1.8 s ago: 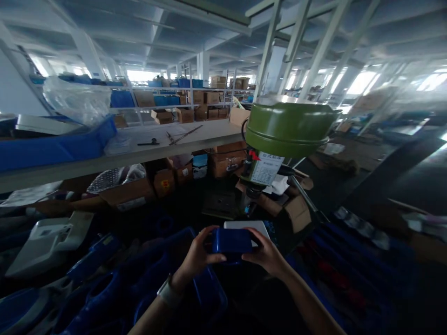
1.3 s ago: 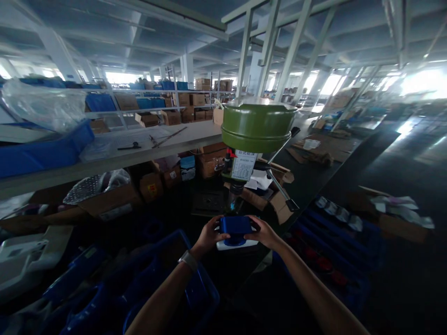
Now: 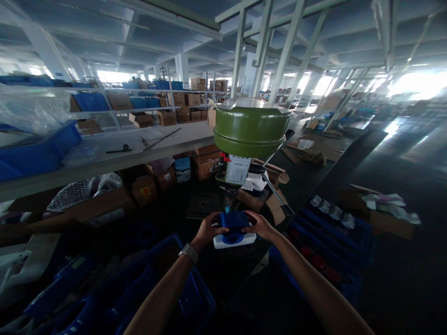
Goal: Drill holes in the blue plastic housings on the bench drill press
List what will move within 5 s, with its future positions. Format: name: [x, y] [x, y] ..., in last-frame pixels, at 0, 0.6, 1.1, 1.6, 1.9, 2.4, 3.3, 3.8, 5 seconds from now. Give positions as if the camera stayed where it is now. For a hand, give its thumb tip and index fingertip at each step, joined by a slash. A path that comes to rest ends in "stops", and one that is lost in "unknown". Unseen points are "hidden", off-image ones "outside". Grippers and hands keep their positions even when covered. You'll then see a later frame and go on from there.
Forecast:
blue plastic housing: [233, 224] [233, 223] [235, 224] [253, 225] [262, 221] [251, 225] [234, 219] stops
left hand: [229, 231]/[222, 215] [229, 233]/[222, 215] [229, 239]/[223, 216] [221, 252]/[219, 223] [222, 251]/[220, 227] [227, 263]/[222, 233] [233, 225]/[225, 210] [231, 222]/[224, 207] [229, 221]/[224, 207]
right hand: [241, 231]/[239, 214] [240, 227]/[239, 211] [242, 229]/[241, 214] [259, 226]/[256, 211] [269, 224]/[271, 212] [258, 229]/[260, 216] [241, 222]/[241, 209] [239, 219]/[239, 206] [264, 200]/[263, 190]

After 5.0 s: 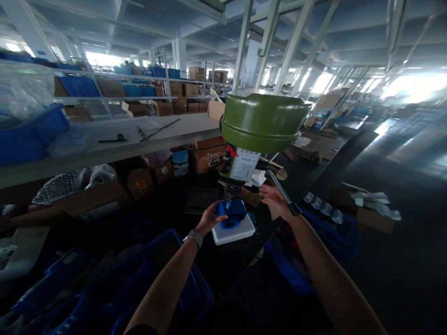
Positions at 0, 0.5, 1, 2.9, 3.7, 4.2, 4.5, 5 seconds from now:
drill press feed handle: [278, 154] [283, 151] [279, 153] [286, 150] [288, 151] [291, 152] stops
right hand: [265, 196]/[263, 186] [303, 107]/[288, 129] [242, 212]/[239, 199] [294, 127]/[293, 139] [304, 130]/[300, 140] [307, 133]/[302, 142] [307, 134]/[300, 144] [309, 138]/[301, 150]

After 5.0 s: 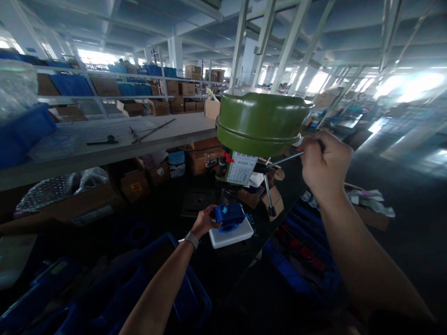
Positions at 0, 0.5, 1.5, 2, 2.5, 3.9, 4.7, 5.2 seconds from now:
drill press feed handle: [291, 157] [291, 162] [289, 169] [288, 171] [287, 174] [286, 177] stops
right hand: [308, 140]/[300, 152] [309, 145]/[301, 158] [309, 159]/[299, 168] [309, 166]/[297, 173] [309, 170]/[296, 176] [306, 179]/[295, 182] [305, 181]/[296, 184] [305, 183]/[296, 186]

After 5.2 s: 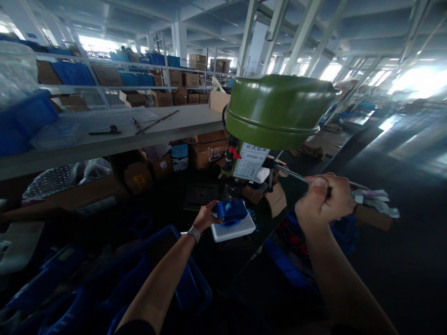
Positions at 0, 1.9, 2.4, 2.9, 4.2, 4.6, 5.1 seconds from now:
blue plastic housing: [232, 210] [232, 213] [232, 214] [232, 214] [235, 283] [233, 290] [232, 286]
drill press feed handle: [295, 174] [289, 180] [299, 147] [287, 152] stops
left hand: [223, 220]/[222, 205] [224, 221]/[223, 206] [222, 222]/[222, 207] [224, 223]/[223, 206] [209, 236]/[218, 237] [211, 247]/[210, 249] [201, 253]/[207, 245]
right hand: [317, 179]/[307, 182] [305, 191]/[295, 188] [317, 121]/[306, 134] [268, 194]/[267, 180] [235, 234]/[240, 245] [232, 238]/[237, 249] [224, 235]/[225, 245]

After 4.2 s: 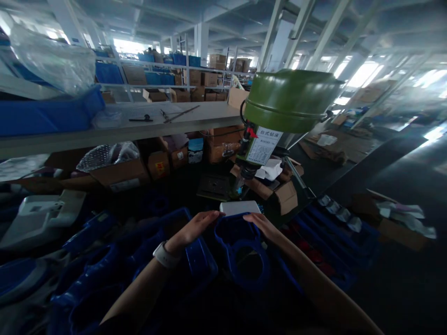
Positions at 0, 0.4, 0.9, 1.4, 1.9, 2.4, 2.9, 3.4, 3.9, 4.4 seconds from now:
blue plastic housing: [241, 248] [237, 250] [239, 249] [212, 240] [200, 227] [198, 222] [196, 211] [187, 196] [166, 203] [166, 203]
blue plastic housing: [198, 258] [198, 258] [198, 258] [198, 258] [198, 258] [198, 258] [198, 258] [198, 258] [198, 258] [208, 240]
left hand: [220, 211]/[227, 216] [222, 220]/[219, 225] [212, 224]/[218, 221] [192, 227]/[198, 226] [159, 202]/[165, 200] [175, 221]/[181, 219] [166, 206]/[170, 208] [118, 216]/[118, 219] [130, 243]/[131, 248] [173, 255]/[165, 246]
right hand: [243, 215]/[246, 226] [240, 218]/[244, 229] [233, 215]/[232, 225] [215, 219]/[214, 217] [204, 223]/[203, 208] [200, 221]/[199, 206] [194, 223]/[198, 204] [188, 189]/[195, 186] [174, 225]/[181, 214] [216, 238]/[215, 220]

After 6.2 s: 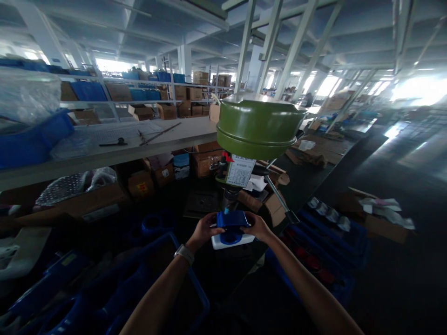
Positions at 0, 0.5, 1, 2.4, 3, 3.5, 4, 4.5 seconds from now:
left hand: [225, 232]/[220, 215] [225, 229]/[219, 213] [226, 241]/[221, 217] [225, 234]/[215, 210] [226, 227]/[220, 210] stops
right hand: [240, 228]/[238, 215] [240, 224]/[237, 211] [242, 229]/[240, 217] [239, 222]/[238, 210] [239, 226]/[239, 208] [239, 223]/[237, 207] [247, 220]/[247, 205] [299, 120]/[289, 137]

